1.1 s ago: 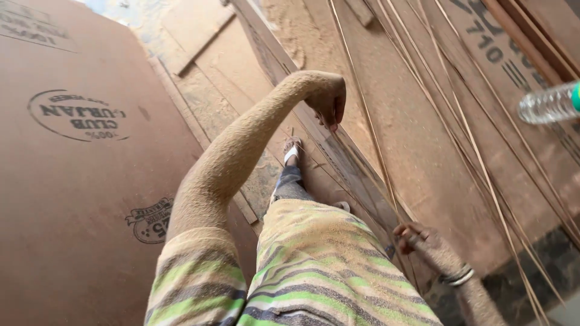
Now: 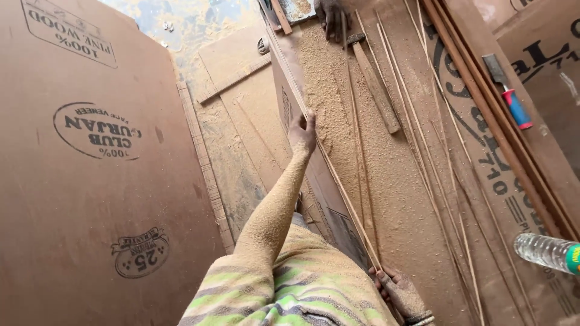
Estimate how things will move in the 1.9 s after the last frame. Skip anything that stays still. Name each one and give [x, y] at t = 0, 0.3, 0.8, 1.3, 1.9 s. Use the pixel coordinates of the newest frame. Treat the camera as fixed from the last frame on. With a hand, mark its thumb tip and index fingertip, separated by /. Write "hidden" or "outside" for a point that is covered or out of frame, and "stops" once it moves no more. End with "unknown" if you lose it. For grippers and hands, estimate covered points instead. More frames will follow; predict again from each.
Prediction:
long thin wooden strips: [322, 152] [327, 148] [329, 148] [334, 140] [326, 148]
left hand: [313, 118]/[303, 116] [316, 114]/[306, 105] [318, 104]/[310, 96] [325, 102]/[317, 91] [313, 112]/[306, 106]

